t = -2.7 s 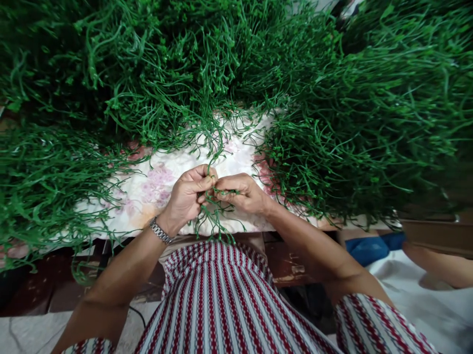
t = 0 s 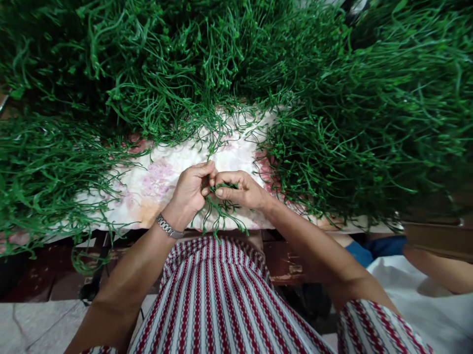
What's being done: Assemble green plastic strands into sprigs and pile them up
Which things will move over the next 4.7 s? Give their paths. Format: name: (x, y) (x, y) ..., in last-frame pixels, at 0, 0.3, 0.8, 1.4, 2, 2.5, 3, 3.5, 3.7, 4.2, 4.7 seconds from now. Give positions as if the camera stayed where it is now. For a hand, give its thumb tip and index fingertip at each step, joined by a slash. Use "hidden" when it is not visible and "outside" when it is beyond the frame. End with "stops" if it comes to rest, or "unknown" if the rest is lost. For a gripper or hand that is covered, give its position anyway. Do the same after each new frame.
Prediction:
green plastic sprig: (219, 197) (219, 197) (229, 183) (218, 186) (219, 194) (220, 189) (222, 185) (224, 185) (225, 185) (227, 189) (226, 181)
left hand: (217, 161)/(212, 174) (213, 158)/(209, 174) (209, 150)/(206, 163) (219, 156)/(212, 172) (211, 156)/(208, 175) (209, 151)/(209, 165) (206, 153)/(214, 160) (213, 183)/(212, 185) (212, 184)/(211, 188) (218, 192)/(215, 202) (217, 181)/(210, 178)
right hand: (217, 195)/(218, 196) (218, 197)/(219, 197) (254, 152)/(253, 163) (216, 181)/(219, 185) (218, 190)/(212, 192) (229, 169)/(228, 174) (223, 182)/(222, 185) (223, 183)/(225, 186) (222, 185)/(225, 187) (222, 195)/(231, 197) (219, 178)/(223, 182)

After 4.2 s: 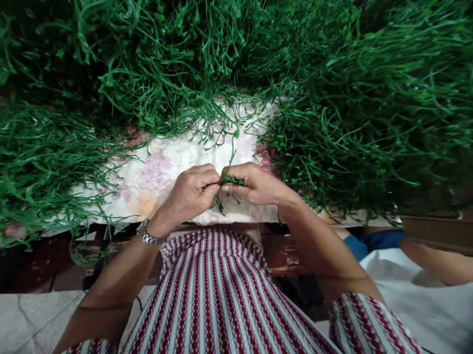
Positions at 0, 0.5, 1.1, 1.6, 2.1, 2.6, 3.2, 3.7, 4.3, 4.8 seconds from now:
green plastic sprig: (227, 182) (226, 174) (226, 179) (225, 178) (226, 170) (231, 177) (235, 165) (237, 166) (231, 172) (232, 168)
left hand: (217, 186)/(214, 195) (217, 173)/(209, 171) (217, 177)/(207, 177) (217, 178)/(207, 180) (225, 166)/(223, 170) (228, 179)/(220, 180) (226, 157)/(217, 157) (231, 154)/(220, 157) (221, 158)/(214, 161) (217, 152)/(208, 157)
right hand: (221, 189)/(231, 190) (219, 171)/(222, 175) (214, 183)/(220, 184) (220, 176)/(222, 183) (226, 170)/(228, 172) (228, 184)/(232, 189) (227, 161)/(229, 168) (227, 162)/(230, 172) (222, 172)/(223, 179) (234, 159)/(228, 164)

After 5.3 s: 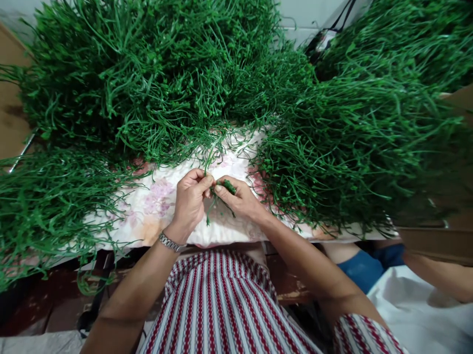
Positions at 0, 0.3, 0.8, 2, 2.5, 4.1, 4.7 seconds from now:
green plastic sprig: (223, 190) (223, 191) (222, 199) (239, 183) (220, 197) (226, 189) (262, 234)
left hand: (217, 177)/(208, 180) (213, 179)/(205, 182) (213, 184)/(206, 188) (205, 186)/(198, 189) (208, 183)/(203, 187) (200, 183)/(194, 189) (203, 188)/(198, 193)
right hand: (214, 188)/(214, 193) (214, 191)/(215, 195) (213, 200)/(218, 204) (230, 176)/(229, 181) (210, 198)/(216, 202) (216, 191)/(217, 196) (243, 238)/(236, 242)

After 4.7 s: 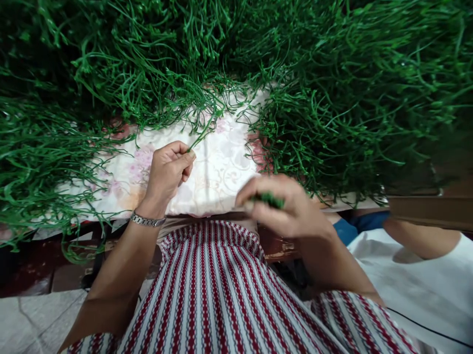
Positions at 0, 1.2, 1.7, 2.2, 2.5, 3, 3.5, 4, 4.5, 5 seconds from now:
green plastic sprig: (266, 201) hidden outside hidden hidden hidden hidden hidden hidden hidden
single green plastic strand: (201, 137) (208, 136) (208, 139) (215, 171) (201, 190) hidden hidden hidden hidden hidden
bunch of green plastic strands: hidden hidden hidden (205, 126) (202, 147) (197, 169) (196, 169) (196, 174) (205, 177) (208, 181)
left hand: (198, 153)/(192, 158) (203, 157)/(196, 163) (203, 158)/(199, 162) (198, 191)/(202, 193) (183, 206)/(188, 210) (175, 173)/(189, 179) (188, 171)/(184, 168) (186, 176)/(184, 169) (184, 187)/(196, 183) (188, 195)/(192, 188)

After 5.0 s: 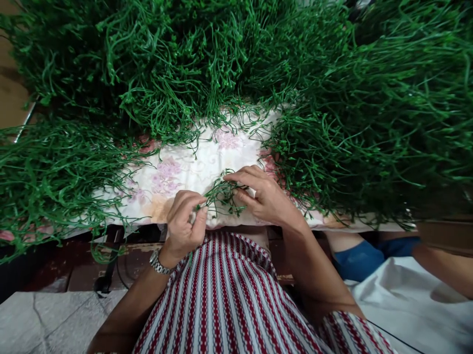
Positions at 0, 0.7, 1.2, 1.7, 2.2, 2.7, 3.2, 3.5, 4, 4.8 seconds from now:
bunch of green plastic strands: (222, 195) (225, 189) (223, 198) (221, 193) (219, 194) (216, 189) (219, 203) (218, 206) (217, 214) (194, 210)
left hand: (204, 206)/(208, 200) (194, 202)/(196, 202) (218, 186)/(223, 182) (210, 181)/(212, 180) (214, 181)/(217, 174) (210, 180)/(212, 184) (210, 187)/(213, 193) (209, 190)/(217, 192) (204, 203)/(211, 209) (195, 191)/(201, 197)
right hand: (236, 189)/(224, 179) (253, 179)/(235, 174) (240, 184)/(213, 161) (224, 181)/(216, 170) (226, 177)/(217, 174) (218, 179)/(217, 180) (219, 194)/(218, 187) (224, 191)/(220, 189) (240, 202)/(233, 205) (249, 202)/(256, 214)

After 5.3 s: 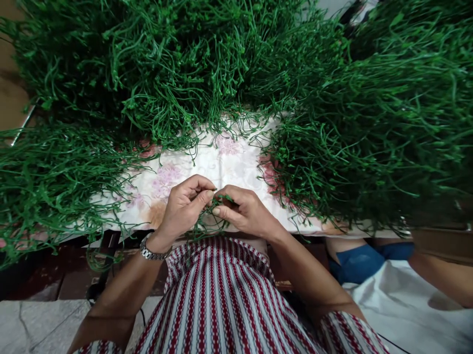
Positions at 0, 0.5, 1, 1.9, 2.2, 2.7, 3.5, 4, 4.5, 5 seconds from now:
bunch of green plastic strands: (211, 212) (216, 210) (214, 215) (215, 231) (215, 219) (210, 206) (210, 210) (212, 203) (216, 204) (210, 204)
left hand: (213, 191)/(213, 190) (214, 208)/(212, 210) (214, 209)/(214, 212) (205, 227)/(206, 242) (202, 209)/(205, 213) (213, 190)/(211, 190) (215, 190)/(212, 194) (213, 196)/(212, 197) (210, 202)/(213, 204) (207, 200)/(210, 205)
right hand: (214, 209)/(216, 204) (218, 208)/(222, 212) (217, 213)/(217, 208) (225, 237)/(233, 241) (242, 213)/(247, 219) (238, 191)/(237, 184) (218, 203)/(214, 202) (221, 200)/(216, 199) (224, 196)/(221, 195) (232, 195)/(228, 196)

